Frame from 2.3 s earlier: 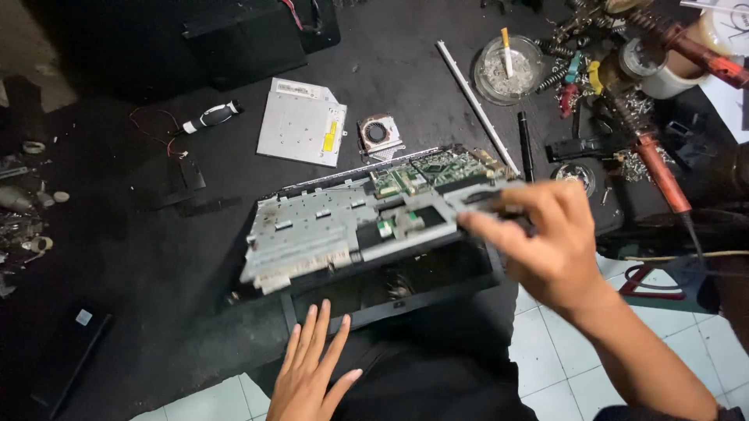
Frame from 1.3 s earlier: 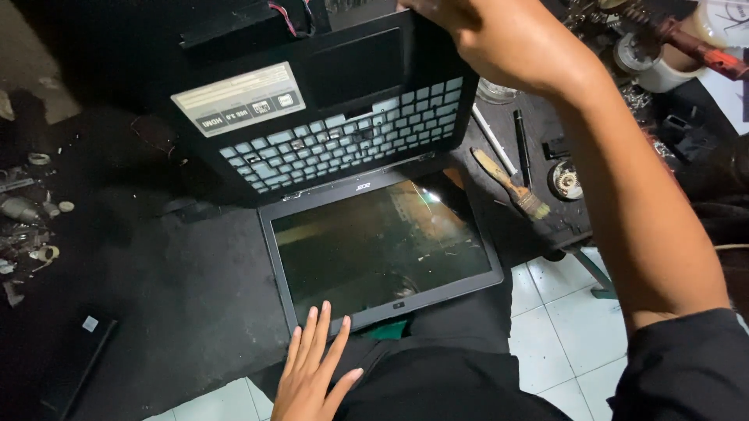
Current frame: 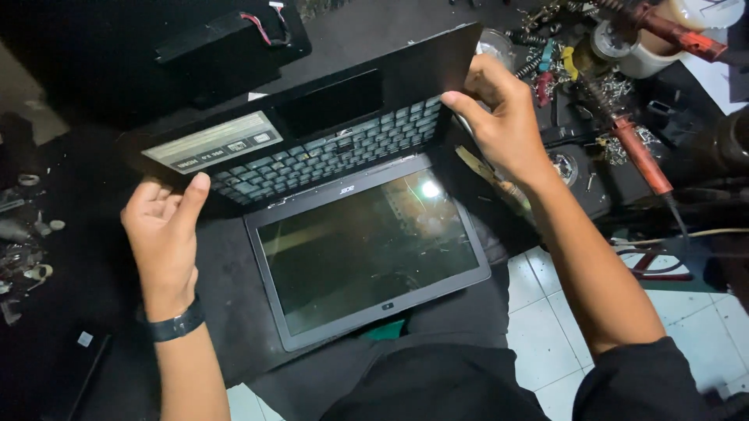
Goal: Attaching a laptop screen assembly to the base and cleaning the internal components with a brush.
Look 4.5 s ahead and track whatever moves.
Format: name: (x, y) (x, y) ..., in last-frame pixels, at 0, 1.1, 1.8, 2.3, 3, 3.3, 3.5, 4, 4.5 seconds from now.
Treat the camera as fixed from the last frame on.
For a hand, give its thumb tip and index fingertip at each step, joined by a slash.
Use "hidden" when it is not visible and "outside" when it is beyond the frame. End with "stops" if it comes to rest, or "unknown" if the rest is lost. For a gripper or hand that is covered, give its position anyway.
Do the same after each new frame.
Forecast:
long silver hinge cover strip: hidden hidden (467, 120) (487, 132) (443, 246) (384, 280) (362, 268) (304, 277) (340, 195)
left hand: (202, 177)/(194, 183) (224, 187)/(204, 167) (220, 208)/(205, 199) (231, 277)/(230, 264) (387, 288)/(388, 239) (374, 280)/(381, 253) (350, 283)/(372, 255) (296, 286)/(294, 264) (294, 238)/(269, 214)
right hand: (444, 92)/(449, 81) (435, 113)/(443, 70) (471, 150)/(499, 145) (511, 178)/(503, 180) (482, 315)/(467, 324) (430, 332)/(419, 341) (438, 293)/(429, 266) (389, 311)/(377, 284) (408, 181)/(402, 182)

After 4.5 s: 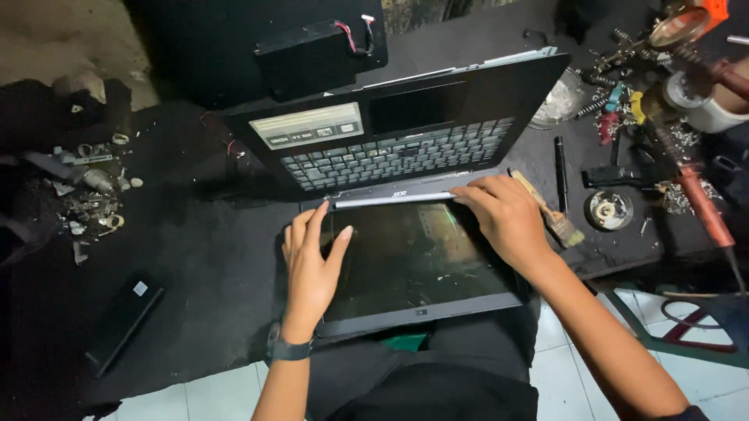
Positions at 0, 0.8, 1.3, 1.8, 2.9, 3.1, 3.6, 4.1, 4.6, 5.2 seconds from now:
long silver hinge cover strip: (396, 199) (389, 187) (396, 189) (401, 189) (401, 183) stops
right hand: (463, 195)/(457, 195) (451, 179)/(451, 180) (471, 181)/(471, 173) (476, 182)/(482, 178) (470, 180)/(480, 181) (469, 176)/(481, 180) (468, 175)/(485, 173) stops

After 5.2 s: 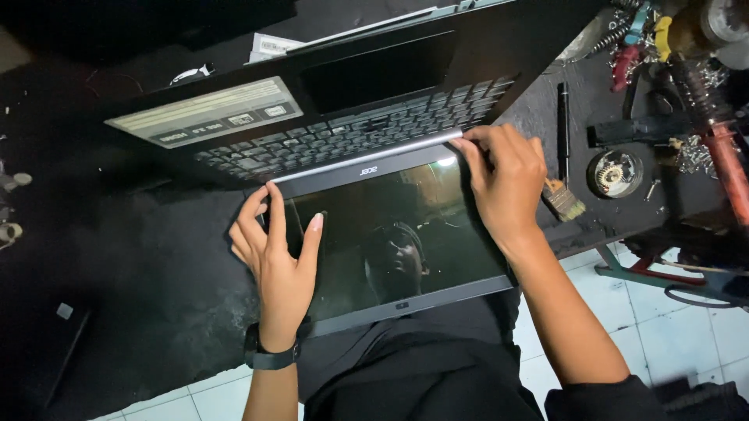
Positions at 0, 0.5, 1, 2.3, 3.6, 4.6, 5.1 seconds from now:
left hand: (318, 218)/(277, 181) (327, 217)/(280, 181) (325, 219)/(277, 181) (319, 219)/(283, 186) (311, 217)/(269, 191) (268, 207)/(195, 172) (263, 179)/(225, 167)
right hand: (453, 139)/(465, 139) (455, 142)/(466, 145) (476, 170)/(464, 147) (452, 161)/(448, 134) (454, 161)/(451, 134) (454, 139)/(489, 69) (451, 141)/(473, 121)

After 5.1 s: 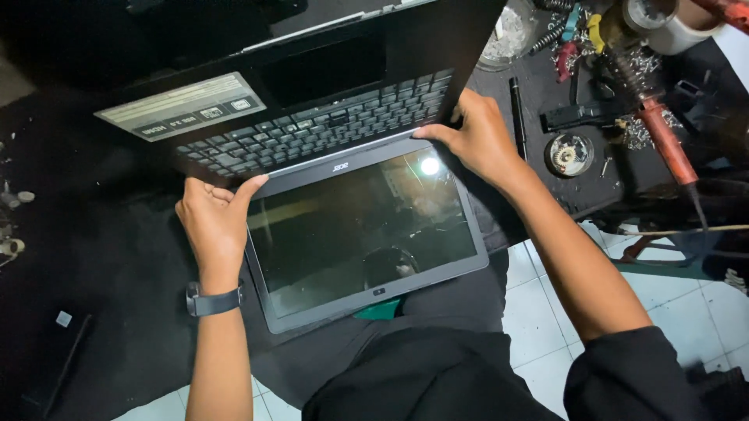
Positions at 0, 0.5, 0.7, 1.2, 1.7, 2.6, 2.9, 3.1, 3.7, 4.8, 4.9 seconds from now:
left hand: (251, 184)/(215, 175) (248, 185)/(198, 161) (250, 187)/(199, 162) (293, 211)/(249, 189) (288, 204)/(254, 188) (282, 201)/(254, 189) (294, 204)/(255, 189) (294, 204)/(256, 189) (295, 205)/(258, 190) (318, 215)/(272, 181) (317, 214)/(273, 182)
right hand: (419, 135)/(435, 116) (430, 135)/(442, 117) (427, 131)/(439, 112) (416, 152)/(427, 135) (419, 153)/(423, 137) (416, 141)/(418, 135) (420, 142)/(419, 137) (434, 166)/(421, 139) (433, 169)/(414, 134) (427, 172)/(404, 143) (426, 173)/(405, 142)

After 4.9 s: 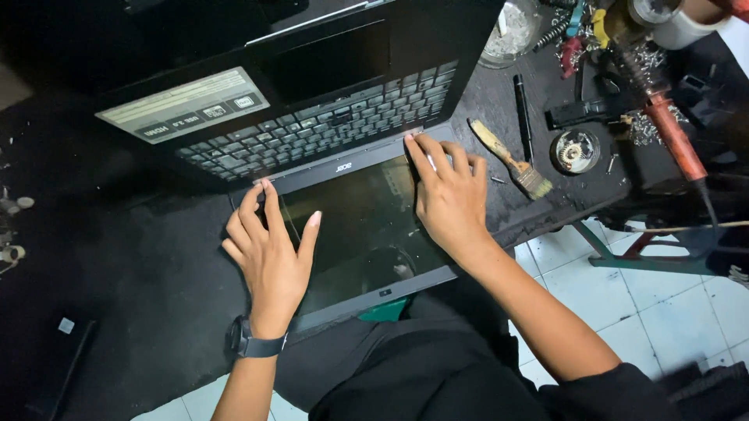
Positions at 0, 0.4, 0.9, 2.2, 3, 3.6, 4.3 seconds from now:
partly disassembled Acer laptop: (337, 152) (337, 152) (339, 165) (365, 231) stops
left hand: (318, 215)/(272, 182) (230, 208)/(180, 204) (189, 195)/(152, 183) (234, 303)/(267, 287) (291, 168)/(295, 162) (294, 172)/(297, 166) (295, 160)/(298, 159)
right hand: (428, 171)/(407, 140) (480, 128)/(473, 115) (483, 79)/(510, 31) (532, 247)/(481, 234) (388, 137)/(388, 136) (391, 157)/(389, 143) (380, 135)/(387, 135)

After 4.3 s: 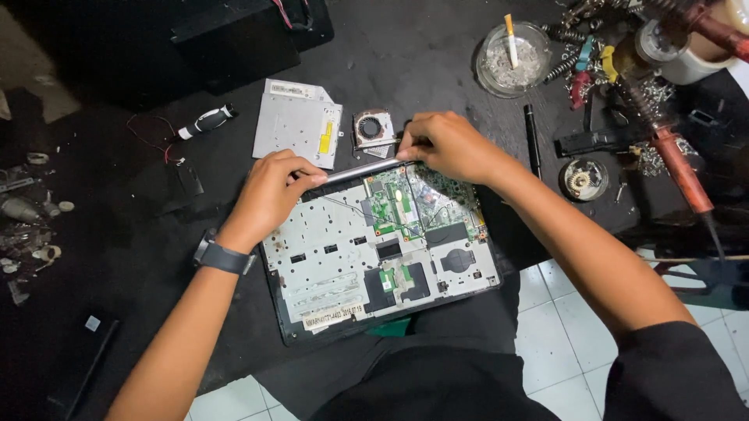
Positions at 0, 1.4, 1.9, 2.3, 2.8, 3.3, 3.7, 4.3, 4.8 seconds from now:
left hand: (319, 177)/(322, 177) (267, 185)/(269, 191) (265, 190)/(266, 195) (265, 192)/(265, 195) (287, 188)/(282, 194) (287, 183)/(289, 185) (293, 182)/(297, 181) (302, 182)/(299, 185) (331, 276)/(325, 238)
right hand: (399, 157)/(406, 157) (383, 168)/(381, 160) (386, 172)/(385, 162) (386, 171)/(386, 164) (394, 162)/(397, 156) (396, 160)/(404, 160) (409, 157)/(414, 151) (419, 150)/(425, 148) (483, 233)/(473, 226)

